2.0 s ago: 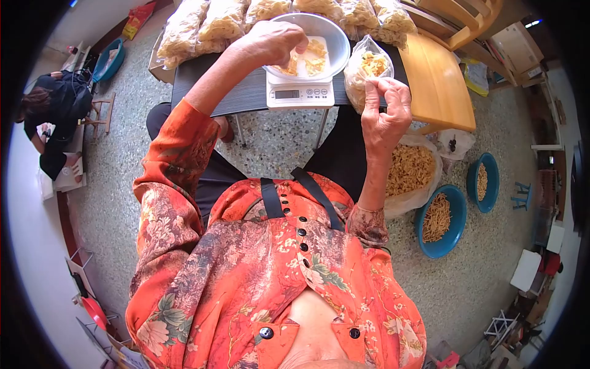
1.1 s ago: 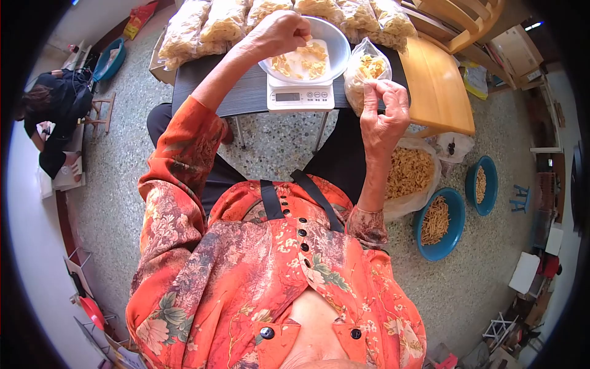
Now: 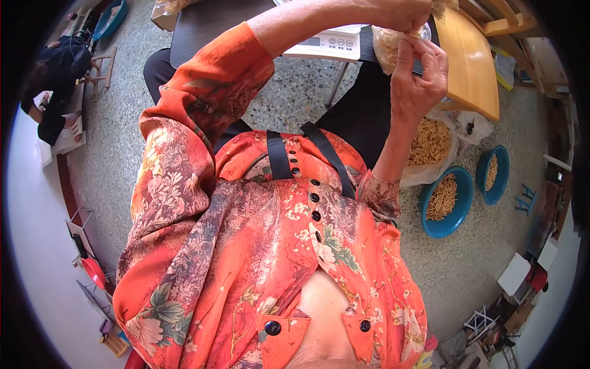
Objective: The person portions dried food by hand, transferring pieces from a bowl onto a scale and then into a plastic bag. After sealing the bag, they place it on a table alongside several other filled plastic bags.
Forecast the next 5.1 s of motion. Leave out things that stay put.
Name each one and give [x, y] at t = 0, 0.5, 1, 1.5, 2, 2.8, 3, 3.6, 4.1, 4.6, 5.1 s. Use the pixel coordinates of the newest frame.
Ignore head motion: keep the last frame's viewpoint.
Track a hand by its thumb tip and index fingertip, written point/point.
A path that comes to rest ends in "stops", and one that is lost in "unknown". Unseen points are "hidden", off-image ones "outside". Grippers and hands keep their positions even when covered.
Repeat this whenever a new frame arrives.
clear zip bag of dried food: [393, 46] [405, 31] [413, 39] [427, 36] [422, 45] [418, 50] [416, 50] [419, 47] [431, 32] [417, 29] [414, 31]
yellow dried food pieces: [391, 14] [349, 1] stops
left hand: [406, 22]/[401, 18] outside [411, 16]/[424, 14] [435, 13]/[432, 11] [432, 32]/[433, 28] [404, 40]/[429, 36] [405, 35]/[423, 31] [402, 27]/[415, 22] [435, 2]/outside [425, 2]/[425, 2] [346, 0]/outside
right hand: [401, 41]/[408, 36] [405, 43]/[412, 42] [429, 43]/[432, 39] [465, 45]/[466, 43] [453, 47]/[457, 42] [422, 61]/[439, 43] [425, 61]/[441, 48] [422, 57]/[438, 51] [457, 39]/[463, 38] [446, 29]/[450, 29] [428, 21]/[433, 24]

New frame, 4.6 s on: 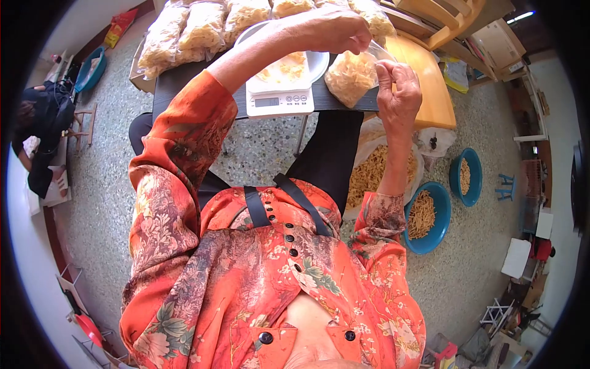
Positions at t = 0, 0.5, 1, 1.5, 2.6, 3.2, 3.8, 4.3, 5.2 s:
yellow dried food pieces: [284, 69] [284, 69] [281, 76] [280, 71] [295, 36] [361, 47] [276, 67] [279, 69] [286, 67]
left hand: [358, 48]/[358, 47] [295, 60]/[298, 44] [298, 73]/[305, 54] [291, 61]/[297, 53] [292, 37]/[293, 34] [351, 45]/[354, 39] [312, 38]/[316, 31] [255, 68]/[271, 55] [278, 61]/[285, 55]
right hand: [378, 65]/[383, 64] [362, 64]/[368, 64] [364, 65]/[368, 67] [364, 71]/[370, 75] [356, 77]/[362, 74] [342, 77]/[348, 72] [354, 79]/[361, 73] [349, 78]/[356, 72] [347, 79]/[353, 73]

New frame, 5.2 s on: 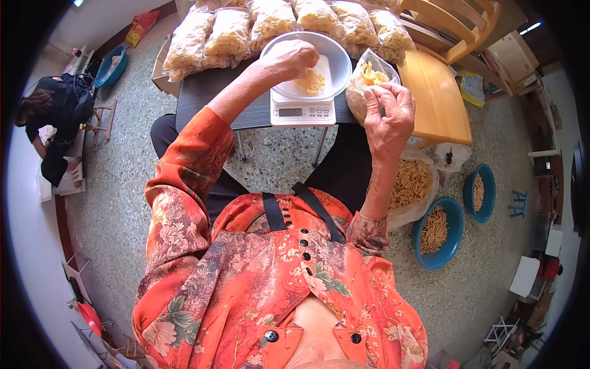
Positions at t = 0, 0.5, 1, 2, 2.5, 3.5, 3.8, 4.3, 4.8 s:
clear zip bag of dried food: [369, 83] [369, 83] [370, 82] [374, 91] [369, 98] [367, 85] [365, 89] [368, 86] [370, 88]
yellow dried food pieces: [309, 78] [307, 72] [307, 38] [381, 80] [351, 79] [312, 80] [313, 79] [321, 49] [382, 63]
left hand: [301, 72]/[308, 66] [300, 64]/[300, 60] [304, 35]/[305, 30] [380, 73]/[386, 69] [374, 76]/[374, 75] [296, 82]/[311, 70] [303, 70]/[304, 69] [316, 55]/[316, 50] [374, 68]/[375, 61]

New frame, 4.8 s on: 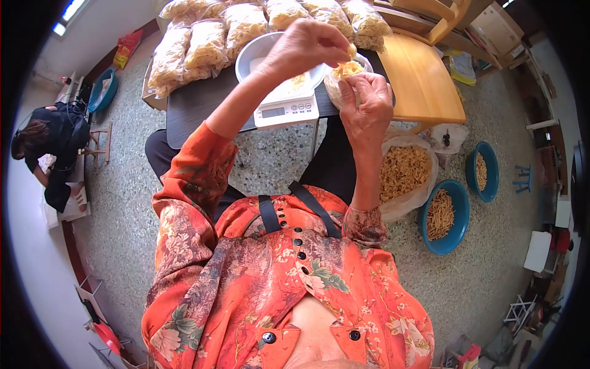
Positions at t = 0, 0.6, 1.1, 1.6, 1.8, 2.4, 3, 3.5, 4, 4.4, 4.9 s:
clear zip bag of dried food: [345, 77] [345, 85] [346, 76] [343, 75] [343, 75] [343, 76] [343, 75] [342, 83] [341, 91] [347, 93] [345, 94]
yellow dried food pieces: [351, 51] [352, 74] [291, 78] [291, 78] [292, 77] [295, 82] [302, 80] [301, 58] hidden hidden hidden
left hand: [345, 57]/[346, 50] [347, 72]/[353, 69] [305, 50]/[307, 50] [273, 61]/[277, 62] [282, 70]/[287, 66] [295, 90]/[304, 74] [296, 75]/[296, 75] [301, 64]/[301, 60] [356, 69]/[356, 62] [359, 77]/[367, 71] [351, 86]/[351, 76]

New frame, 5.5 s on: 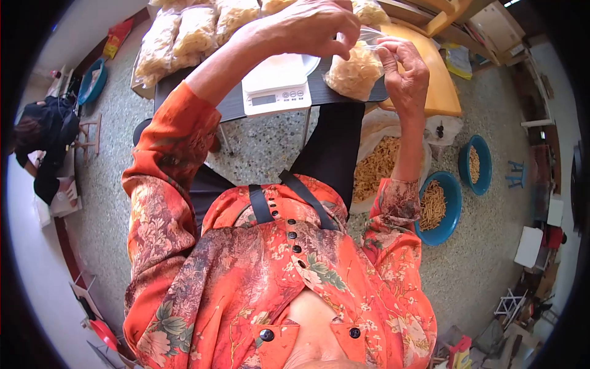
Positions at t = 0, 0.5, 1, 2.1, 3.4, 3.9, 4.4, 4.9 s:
clear zip bag of dried food: [356, 68] [355, 59] [355, 70] [357, 67] [290, 84] [260, 95] [219, 73] [198, 46]
left hand: [347, 51]/[340, 45] [354, 38]/[357, 30] [366, 54]/[362, 50] [363, 52]/[363, 47] [301, 114]/[301, 78] [273, 127]/[274, 92] [194, 121]/[208, 46] [160, 88]/[182, 48]
right hand: [378, 49]/[381, 46] [391, 42]/[395, 40] [362, 68]/[372, 52] [366, 65]/[370, 51] [325, 51]/[337, 30] [248, 91]/[264, 53] [227, 36]/[253, 25] outside

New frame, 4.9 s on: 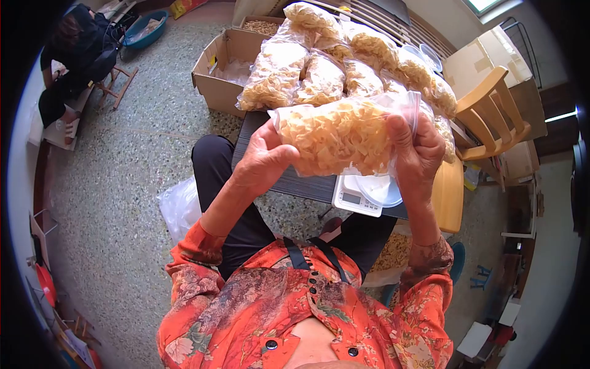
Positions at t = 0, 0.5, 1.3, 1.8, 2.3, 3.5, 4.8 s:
clear zip bag of dried food: [341, 137] [331, 123] [318, 121] [320, 41] [317, 17] [316, 38] [313, 35]
left hand: [299, 151]/[306, 109] [309, 139]/[301, 111] [292, 125]/[289, 107] [298, 17]/[299, 21] outside/[292, 1] [290, 22]/[286, 27] outside
right hand: [391, 119]/[387, 122] [384, 111]/[376, 116] [369, 103]/[363, 109] [368, 31]/[363, 38] [356, 14]/[353, 16] [347, 39]/[350, 47] [343, 36]/[342, 28]

